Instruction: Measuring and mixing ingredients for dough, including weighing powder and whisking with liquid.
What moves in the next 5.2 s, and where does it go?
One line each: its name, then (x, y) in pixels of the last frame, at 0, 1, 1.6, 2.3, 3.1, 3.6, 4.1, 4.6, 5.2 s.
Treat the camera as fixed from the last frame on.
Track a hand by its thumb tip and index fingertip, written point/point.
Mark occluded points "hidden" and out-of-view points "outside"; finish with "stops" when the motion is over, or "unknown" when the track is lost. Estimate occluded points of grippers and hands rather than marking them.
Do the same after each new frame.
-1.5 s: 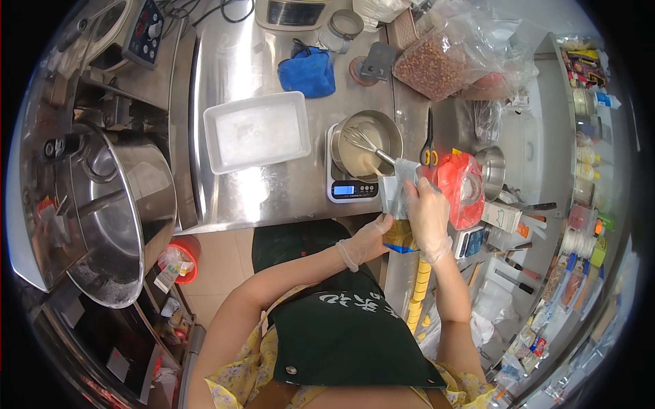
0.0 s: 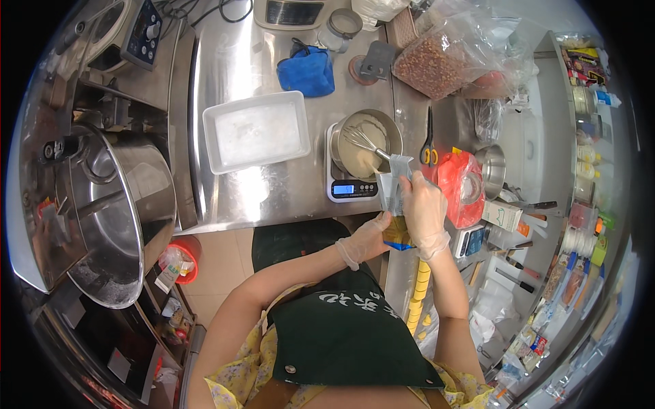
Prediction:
silver and gold foil packet: (395, 199) (396, 210) (394, 201) (395, 201) (396, 211) (426, 242) (516, 354) (532, 333) hidden
left hand: (387, 211)/(407, 215) (386, 217)/(392, 206) (386, 213)/(402, 211) (386, 212)/(405, 215) (389, 218)/(392, 205) (411, 242)/(418, 210) (471, 158)/(471, 140) (417, 161)/(410, 123) (314, 182)/(316, 183)
right hand: (405, 180)/(415, 189) (411, 203)/(416, 207) (407, 184)/(416, 194) (405, 180)/(415, 190) (414, 206)/(418, 203) (437, 256)/(443, 251) (512, 366)/(507, 364) (527, 345)/(526, 349) (424, 187)/(447, 168)

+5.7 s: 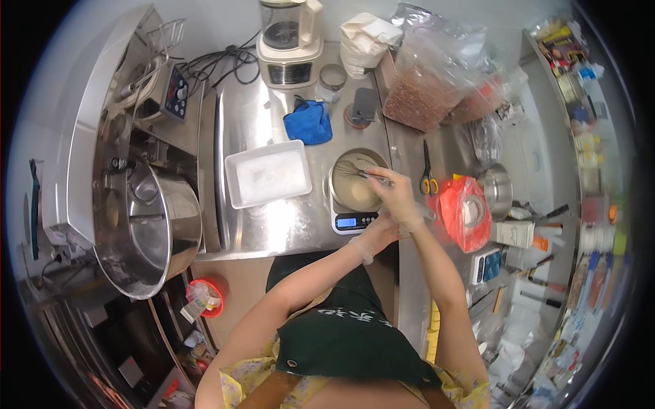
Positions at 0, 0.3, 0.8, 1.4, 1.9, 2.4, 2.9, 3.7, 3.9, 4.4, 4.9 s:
steel saucepan: (359, 179) (363, 181) (362, 179) (360, 187) (352, 190) (289, 205) (272, 203) stops
metal whisk: (360, 173) (388, 190) (372, 198) (369, 208) (360, 196) (297, 225) (298, 207) (295, 197) (281, 205) (298, 225) (296, 217)
white rectangular plastic container: (268, 174) (270, 173) (253, 122) stops
left hand: (393, 217)/(401, 215) (275, 189)/(282, 194) (350, 221)/(354, 223) (365, 230)/(367, 233) (339, 237)/(337, 237) (295, 249)/(295, 247) (286, 249)/(282, 245) (282, 249)/(274, 246) stops
right hand: (376, 183)/(374, 170) (406, 198)/(402, 188) (389, 209)/(384, 198) (383, 220)/(378, 209) (370, 214)/(366, 202) (320, 235)/(312, 228) (303, 221)/(296, 213) (302, 209)/(296, 204) (300, 213)/(290, 205) (302, 232)/(295, 230) (302, 230)/(295, 224)

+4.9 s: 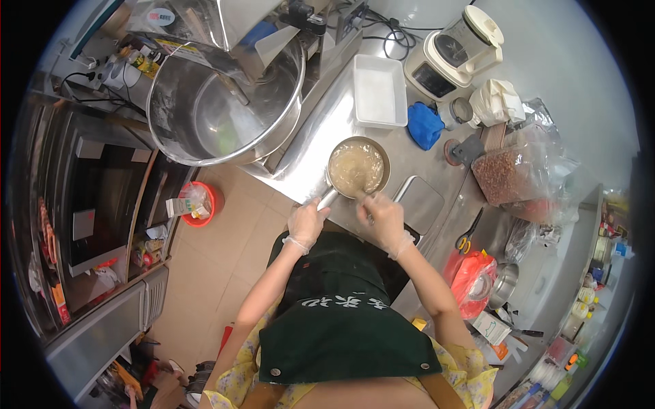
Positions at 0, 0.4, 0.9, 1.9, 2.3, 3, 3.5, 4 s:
metal whisk: (361, 192) (354, 189) (364, 178) (381, 164) (381, 182) (377, 178) (374, 177) (354, 189)
right hand: (365, 207)/(363, 198) (362, 205)/(358, 195) (374, 188)/(372, 178) (386, 173)/(381, 160) (406, 174)/(401, 174) (376, 197)/(375, 188) (371, 201)/(371, 193) (367, 198)/(364, 191)

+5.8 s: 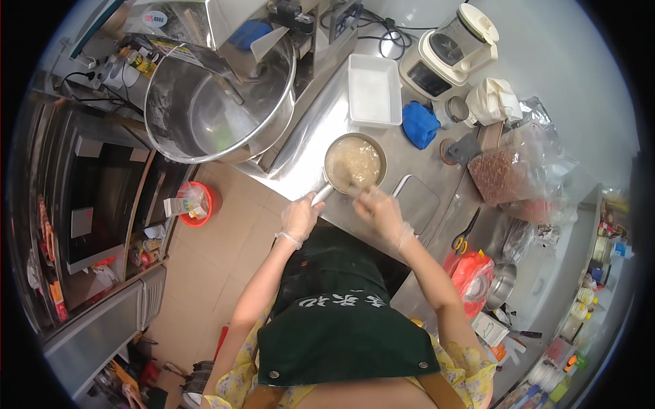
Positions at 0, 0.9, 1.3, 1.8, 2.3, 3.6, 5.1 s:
steel saucepan: (355, 164) (358, 163) (358, 163) (358, 163) hidden (359, 166) (374, 116)
metal whisk: (353, 186) (348, 186) (371, 167) (378, 162) (384, 182) (371, 184) (365, 117)
white rectangular plastic container: (375, 90) (375, 90) (375, 90) (375, 90) (375, 90) (375, 90) (429, 212)
right hand: (361, 205)/(358, 198) (364, 200)/(362, 195) (376, 186)/(374, 177) (389, 172)/(385, 165) (399, 188)/(395, 181) (372, 195)/(372, 185) (459, 223)/(456, 221)

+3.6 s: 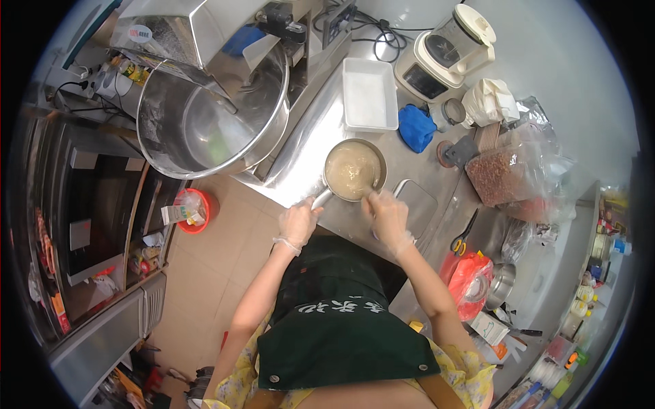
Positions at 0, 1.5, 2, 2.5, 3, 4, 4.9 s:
steel saucepan: (355, 170) (369, 118) stops
metal whisk: (367, 190) (360, 121) (360, 121) (360, 121) (360, 121) (360, 121) hidden
white rectangular plastic container: (369, 95) (427, 214) (421, 206) (399, 208) stops
left hand: (319, 210)/(312, 201) (331, 148)/(324, 138) (379, 209)/(373, 185) (356, 199)/(357, 195) (314, 218)/(313, 207) (244, 259)/(249, 255) (312, 205)/(308, 204)
right hand: (369, 200)/(368, 190) (457, 224)/(454, 221) (436, 233)/(432, 225) (409, 232)/(402, 224) (390, 241)/(393, 238) (391, 240)/(401, 236) (338, 182)/(343, 177)

